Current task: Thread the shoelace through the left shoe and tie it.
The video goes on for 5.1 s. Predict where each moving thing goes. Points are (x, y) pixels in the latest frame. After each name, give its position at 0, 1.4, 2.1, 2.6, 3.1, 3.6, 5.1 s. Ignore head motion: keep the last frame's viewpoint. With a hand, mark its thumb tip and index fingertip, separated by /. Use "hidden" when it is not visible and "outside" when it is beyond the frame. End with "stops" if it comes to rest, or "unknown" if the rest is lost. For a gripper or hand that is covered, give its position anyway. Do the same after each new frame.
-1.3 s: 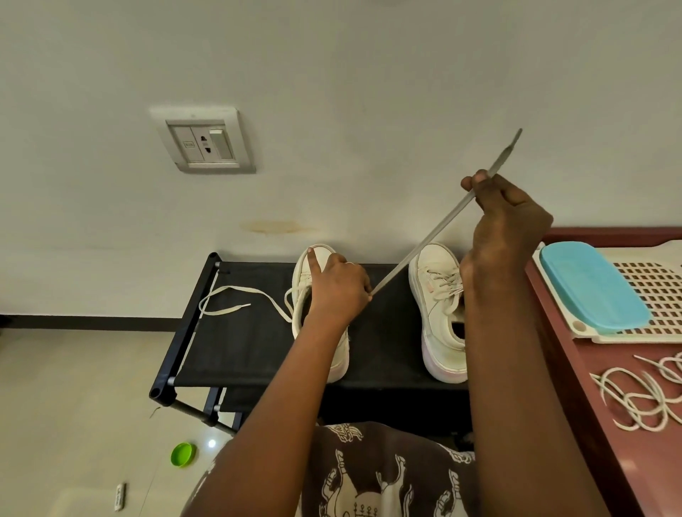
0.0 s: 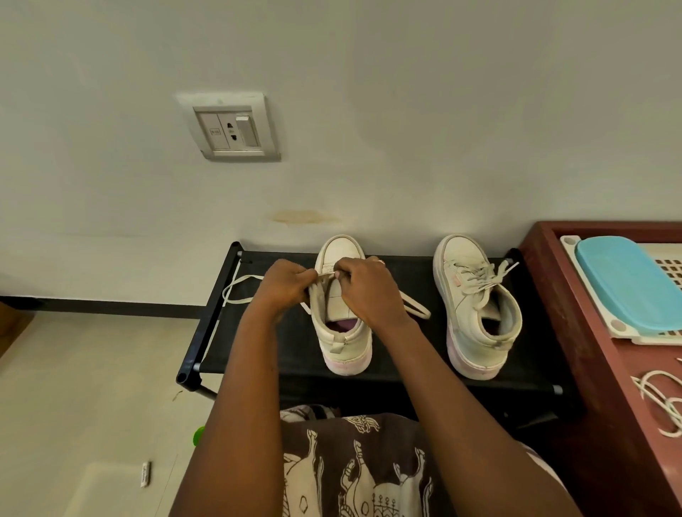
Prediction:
white flat shoelace: (328, 276) (318, 277) (296, 280) (308, 282) (309, 272) (306, 274) (314, 291)
left hand: (312, 279)/(310, 296) (312, 283)/(321, 285) (216, 286)/(221, 279) (273, 263)/(271, 251) (286, 265)/(297, 264) (254, 259)/(263, 248) (313, 296)/(316, 293)
right hand: (340, 267)/(335, 263) (331, 269)/(331, 266) (354, 283)/(378, 265) (355, 284)/(378, 270) (357, 285)/(381, 272) (352, 284)/(374, 269) (349, 245)/(345, 242)

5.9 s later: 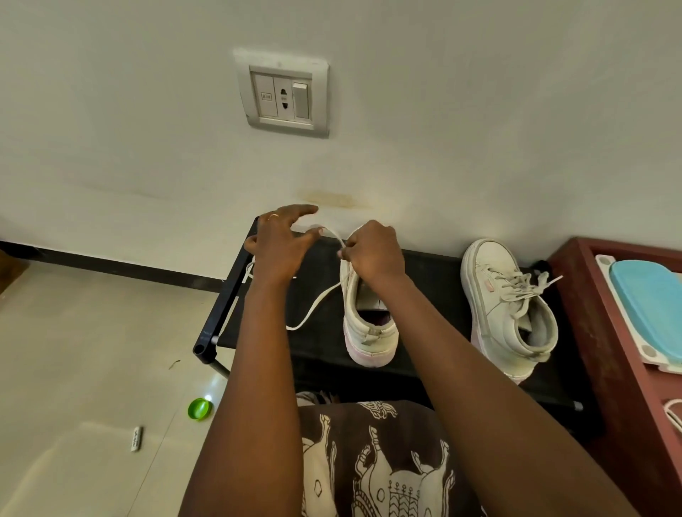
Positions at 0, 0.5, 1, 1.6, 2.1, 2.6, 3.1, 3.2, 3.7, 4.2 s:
white flat shoelace: (337, 237) (359, 239) (338, 221) (331, 241) (364, 245) (359, 251) (381, 266) (382, 266) (400, 268) (405, 270)
white sneaker with pink sole: (369, 298) (369, 298) (369, 298) (369, 298) (369, 298) (369, 298) (374, 297) (375, 297) (380, 297) (382, 297)
left hand: (320, 226)/(320, 209) (344, 220)/(344, 215) (317, 213)/(330, 214) (291, 246)/(303, 245) (344, 193)/(347, 178) (370, 213)/(373, 208) (380, 261)/(379, 263) (378, 263)/(375, 269) (391, 268)/(390, 270) (396, 270)/(395, 273)
right hand: (340, 249)/(346, 248) (340, 169)/(341, 179) (385, 156)/(385, 158) (439, 163)/(438, 161) (394, 175)/(397, 171) (380, 199)/(377, 199) (382, 274)/(387, 271) (385, 272)/(387, 275) (402, 276)/(400, 272) (408, 277)/(402, 273)

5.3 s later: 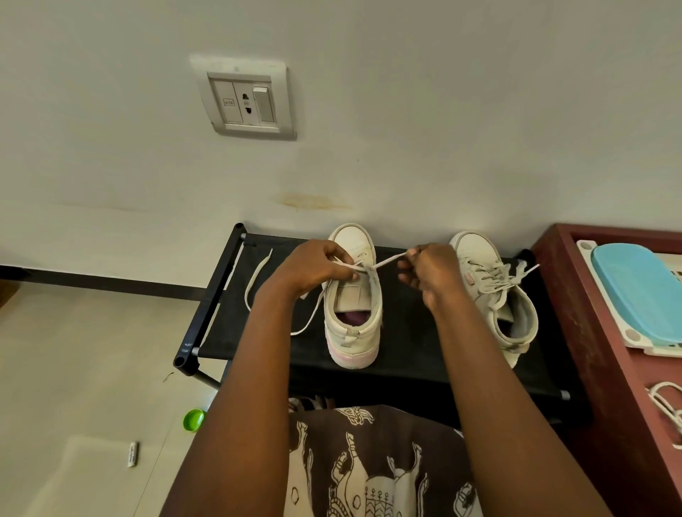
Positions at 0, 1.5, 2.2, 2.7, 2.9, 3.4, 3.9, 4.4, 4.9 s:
white flat shoelace: (368, 268) (358, 266) (353, 266) (354, 261) (359, 261) (352, 264) stops
left hand: (356, 275)/(353, 264) (320, 246)/(332, 252) (332, 254)/(338, 252) (340, 241)/(350, 244) (349, 246)/(362, 250) (333, 268)/(332, 276) (323, 276)/(333, 278) (337, 268)/(339, 280) (333, 269)/(336, 273)
right hand: (413, 252)/(408, 250) (428, 266)/(414, 259) (397, 254)/(390, 263) (361, 252)/(368, 266) (370, 260)/(372, 266) (371, 253)/(374, 266) (387, 263)/(395, 266) (373, 256)/(375, 275) (386, 262)/(382, 271)

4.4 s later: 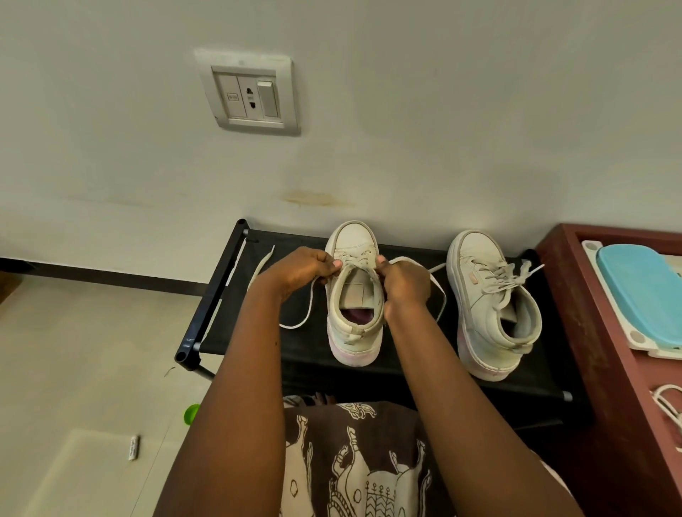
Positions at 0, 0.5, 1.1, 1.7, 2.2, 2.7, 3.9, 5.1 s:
white flat shoelace: (356, 261) (356, 263) (328, 258) (317, 241) (338, 223) (333, 245) (359, 267) (375, 268)
left hand: (340, 265)/(342, 277) (336, 266)/(339, 270) (317, 242)/(326, 251) (325, 236)/(333, 229) (311, 239)/(316, 237) (292, 267)/(305, 270) (357, 256)/(362, 259) (369, 263)/(361, 245)
right hand: (376, 253)/(378, 273) (389, 260)/(385, 269) (344, 238)/(356, 240) (321, 202)/(312, 197) (386, 171)/(384, 161) (424, 166)/(432, 157) (358, 301)/(357, 297) (381, 273)/(373, 268)

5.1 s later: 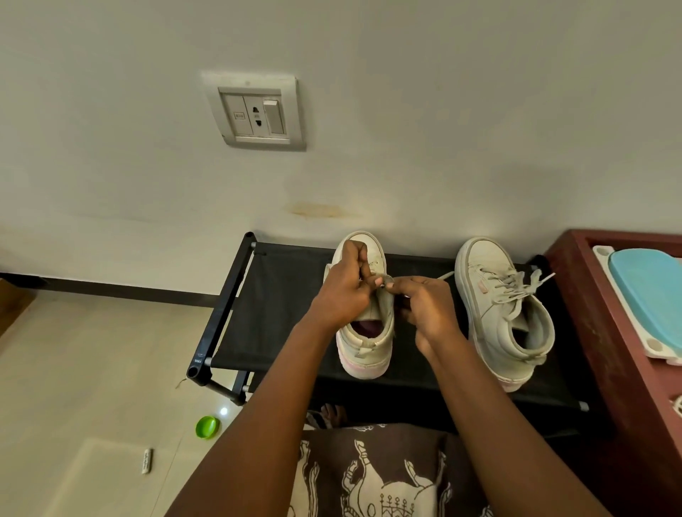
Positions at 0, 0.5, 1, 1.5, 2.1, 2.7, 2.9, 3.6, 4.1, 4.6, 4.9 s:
white flat shoelace: (384, 280) (386, 282) (388, 280) (398, 277) (383, 278) (400, 278) (400, 277) (371, 276) stops
left hand: (378, 275)/(369, 257) (376, 273)/(367, 256) (385, 279)/(369, 260) (384, 295)/(366, 249) (360, 305)/(349, 286) (355, 305)/(352, 269) (353, 304)/(356, 281) (355, 280)/(360, 277) (355, 283)/(361, 281) (351, 282)/(365, 277) (358, 280)/(364, 276)
right hand: (390, 285)/(382, 280) (389, 286)/(383, 281) (389, 286)/(382, 283) (467, 255)/(457, 258) (388, 264)/(400, 289) (470, 256)/(465, 271) (440, 255)/(431, 279) (376, 270)/(377, 282) (381, 277)/(379, 281) (384, 268)/(379, 269) (387, 266)/(381, 272)

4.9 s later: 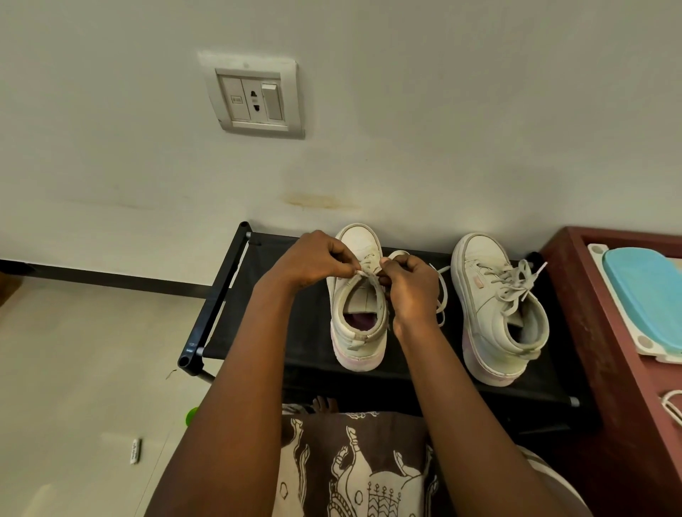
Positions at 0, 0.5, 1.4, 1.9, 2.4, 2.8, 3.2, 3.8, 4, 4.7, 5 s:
white flat shoelace: (373, 271) (382, 268) (373, 266) (375, 265) (376, 269) (377, 273) (379, 270) (372, 266) (372, 266) (385, 253) (396, 235)
left hand: (355, 272)/(361, 267) (356, 268)/(362, 265) (359, 270)/(362, 266) (363, 273)/(366, 268) (361, 262)/(365, 265) (366, 262)/(361, 253) (362, 297)/(360, 263) (360, 280)/(352, 265) (360, 276)/(353, 263) (375, 253)/(388, 241) (396, 224)/(399, 223)
right hand: (384, 259)/(378, 264) (402, 255)/(398, 258) (372, 272)/(369, 269) (374, 269)/(373, 265) (383, 266)/(375, 270) (387, 272)/(382, 280) (392, 281)/(406, 273) (383, 263)/(375, 274) (381, 267)/(370, 274) (398, 221)/(395, 220) (414, 176)/(415, 173)

